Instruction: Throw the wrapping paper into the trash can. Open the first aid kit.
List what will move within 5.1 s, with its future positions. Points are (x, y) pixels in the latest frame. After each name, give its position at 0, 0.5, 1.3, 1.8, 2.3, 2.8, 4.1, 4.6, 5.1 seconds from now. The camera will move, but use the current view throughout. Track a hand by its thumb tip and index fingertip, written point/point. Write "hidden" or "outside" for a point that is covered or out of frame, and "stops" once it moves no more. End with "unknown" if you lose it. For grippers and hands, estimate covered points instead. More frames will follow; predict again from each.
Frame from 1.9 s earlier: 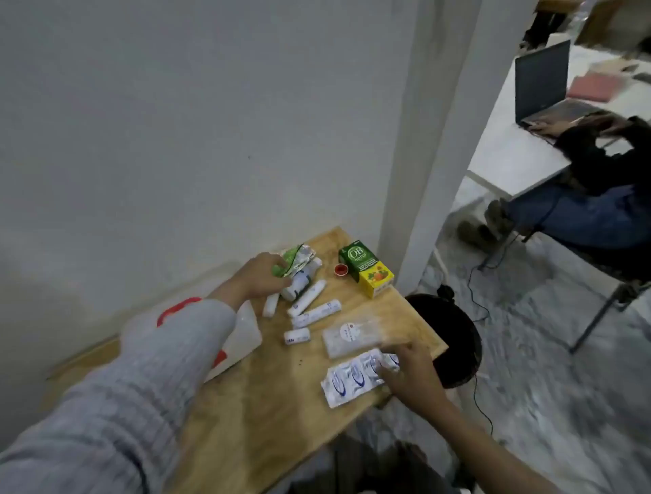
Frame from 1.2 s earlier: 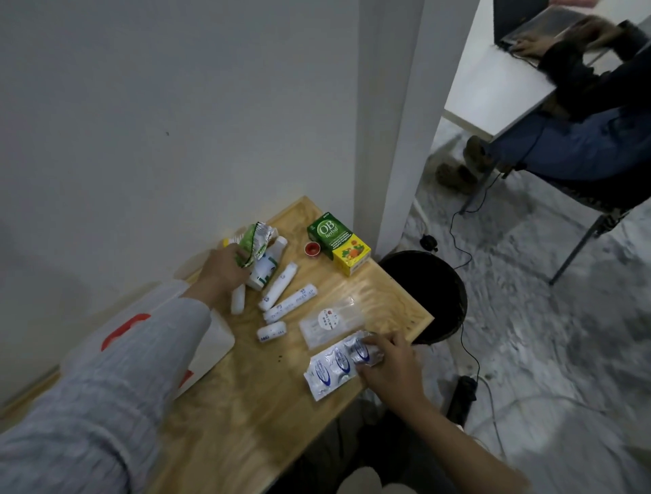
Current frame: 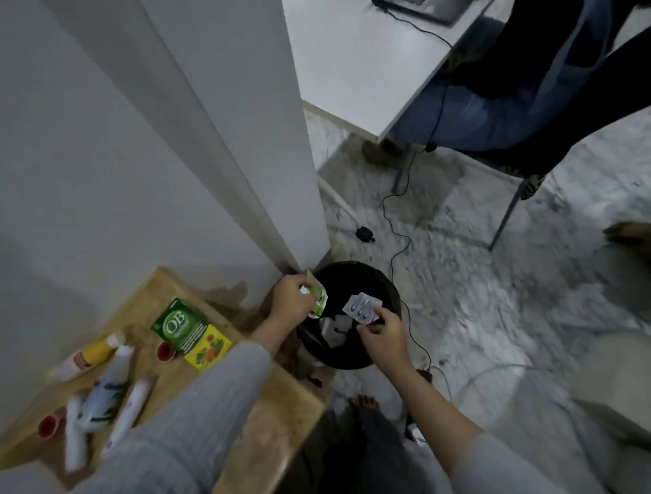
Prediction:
silver and blue wrapper strip: (362, 308) (346, 308) hidden hidden hidden hidden hidden hidden hidden
white first aid kit with red handle: (31, 481) (31, 481) (31, 481) (31, 481) outside outside outside outside outside
green and yellow medicine box: (192, 334) (192, 334) (192, 334) (192, 334) (192, 334) (192, 334) (192, 334) (192, 334) (186, 351)
left hand: (316, 293)/(316, 287) (318, 298)/(313, 285) outside outside outside outside outside outside outside
right hand: (358, 324)/(374, 305) (352, 320)/(361, 304) outside outside outside outside outside (180, 385)/(182, 364) (189, 376)/(194, 359)

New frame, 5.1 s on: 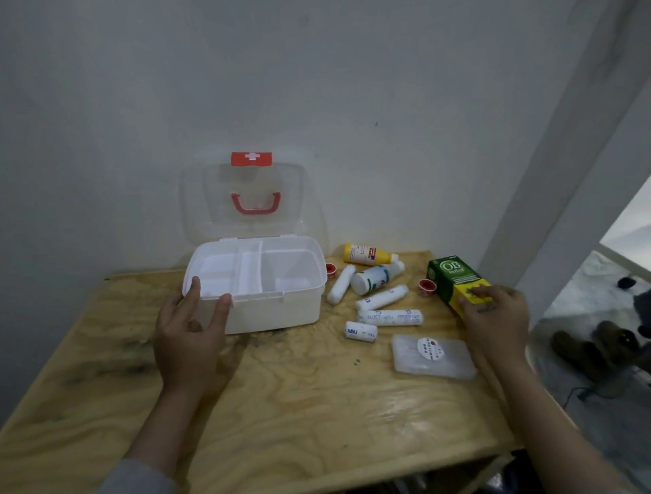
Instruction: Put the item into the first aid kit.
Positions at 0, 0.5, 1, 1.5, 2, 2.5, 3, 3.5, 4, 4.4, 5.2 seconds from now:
green and yellow medicine box: (461, 285) (352, 241) (280, 266) (275, 276) stops
translucent flat plastic case: (433, 356) (433, 356) (433, 356) (433, 356) (433, 356) (433, 355) (390, 306) (279, 266) (274, 265) (270, 268) (269, 266)
left hand: (227, 301)/(196, 278) (232, 287)/(194, 252) (236, 286)/(192, 254) (238, 287)/(194, 254) (235, 287)/(194, 256) (234, 288)/(198, 259) stops
right hand: (463, 297)/(472, 290) (375, 253)/(377, 240) (292, 265)/(287, 257) (275, 284)/(282, 273) (347, 264)/(346, 251) (438, 379)/(434, 345) (400, 319)/(404, 300) (280, 271)/(290, 253) (268, 275)/(284, 252) (278, 280)/(270, 251) (400, 278)/(382, 264)

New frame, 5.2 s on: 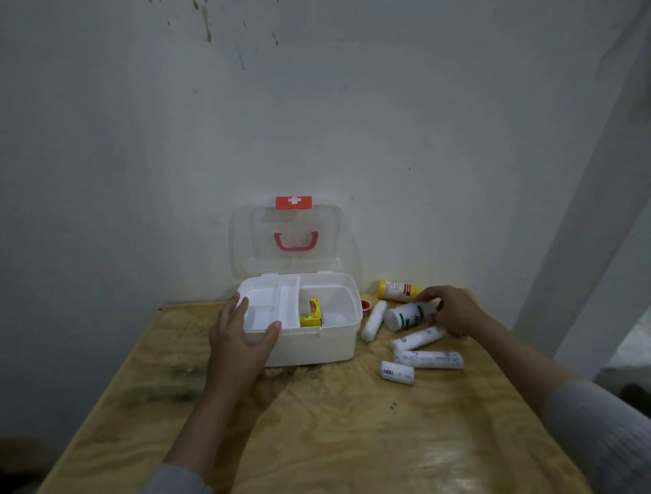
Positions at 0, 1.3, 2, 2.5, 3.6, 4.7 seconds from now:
white bottle with green label: (409, 316) (333, 296) (311, 309) stops
pair of long wrapped bandage rolls: (423, 349) (423, 349) (423, 349) (420, 352) (408, 294) (339, 300)
right hand: (437, 317)/(417, 302) (341, 280)/(347, 264) (343, 300)/(338, 291) (441, 367)/(433, 344) (426, 309)/(423, 296) (356, 288)/(338, 285)

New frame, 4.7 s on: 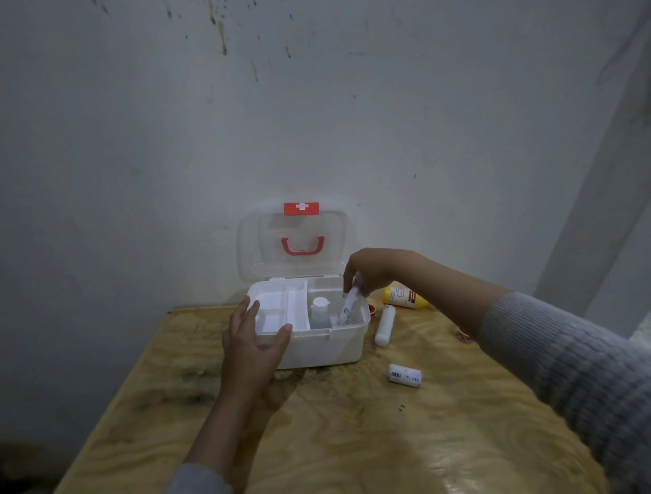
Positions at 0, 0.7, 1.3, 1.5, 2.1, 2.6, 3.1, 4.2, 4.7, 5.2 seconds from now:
pair of long wrapped bandage rolls: (350, 304) (346, 306) (340, 305) (337, 299) stops
yellow bottle with white cap: (405, 296) (405, 296) (405, 296) (405, 296) (408, 298) (410, 279) (364, 289) (349, 311) stops
short wrapped bandage roll: (405, 375) (405, 375) (405, 375) (405, 375) (405, 375) (405, 375) (405, 375) (402, 374) (321, 298) (266, 323)
right hand: (363, 292)/(346, 289) (345, 288)/(344, 283) (340, 282)/(336, 275) (361, 268)/(360, 263) (430, 308)/(423, 295) (428, 281)/(426, 274) (380, 273)/(377, 260) (407, 386)/(400, 372) (326, 304)/(327, 288) (274, 311)/(269, 299)

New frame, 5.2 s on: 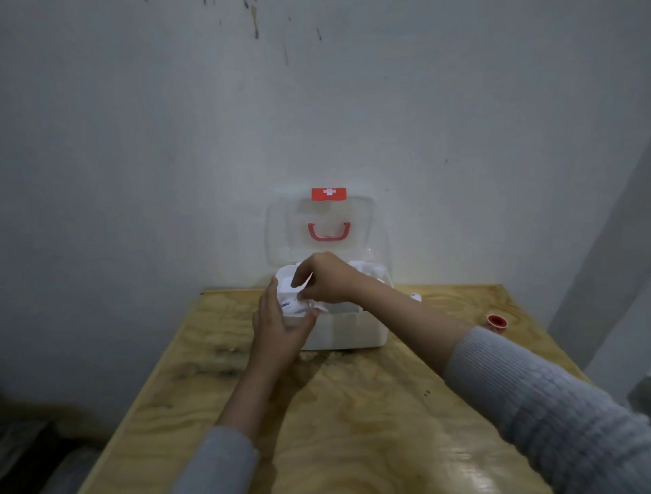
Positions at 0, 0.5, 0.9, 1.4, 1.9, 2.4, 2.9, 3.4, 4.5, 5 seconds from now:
medium white bandage roll: (416, 298) (416, 298) (412, 314) (405, 264) (326, 287) (319, 291) stops
red medical tape spool: (496, 323) (496, 323) (496, 323) (496, 323) (496, 323) (496, 323) (496, 323) (467, 318) (409, 307) (417, 310)
red medical tape spool: (402, 296) (402, 296) (402, 296) (402, 296) (402, 296) (402, 296) (402, 296) (402, 296) (402, 296) (411, 315)
right hand: (302, 294)/(296, 282) (408, 277)/(405, 274) (402, 309)/(407, 308) (401, 261)/(405, 256) (322, 273)/(327, 271) (322, 273)/(331, 272) (483, 314)/(490, 300) (456, 324)/(462, 315) (406, 308)/(398, 307) (407, 327)/(403, 318)

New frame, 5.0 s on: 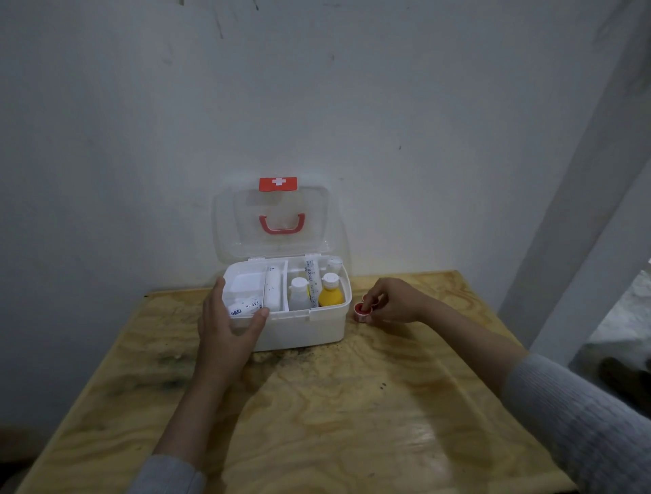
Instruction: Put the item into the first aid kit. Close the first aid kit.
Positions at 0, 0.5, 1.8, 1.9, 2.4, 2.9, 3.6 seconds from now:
white first aid kit with red handle: (285, 288) (285, 288) (285, 288) (286, 289) (282, 292) (283, 304) (283, 303)
red medical tape spool: (374, 303) (322, 248) (253, 276) stops
red medical tape spool: (362, 312) (302, 254) (235, 285) stops
left hand: (264, 307)/(222, 275) (266, 306)/(222, 274) (268, 308)/(220, 275) (268, 308)/(221, 274) (267, 309)/(203, 276) (252, 322)/(223, 284) (245, 320)/(226, 291)
right hand: (365, 320)/(362, 311) (302, 261)/(306, 253) (296, 209)/(297, 178) (290, 205)/(293, 177) (294, 227)/(297, 213) (300, 322)/(302, 302) (288, 320)/(291, 282)

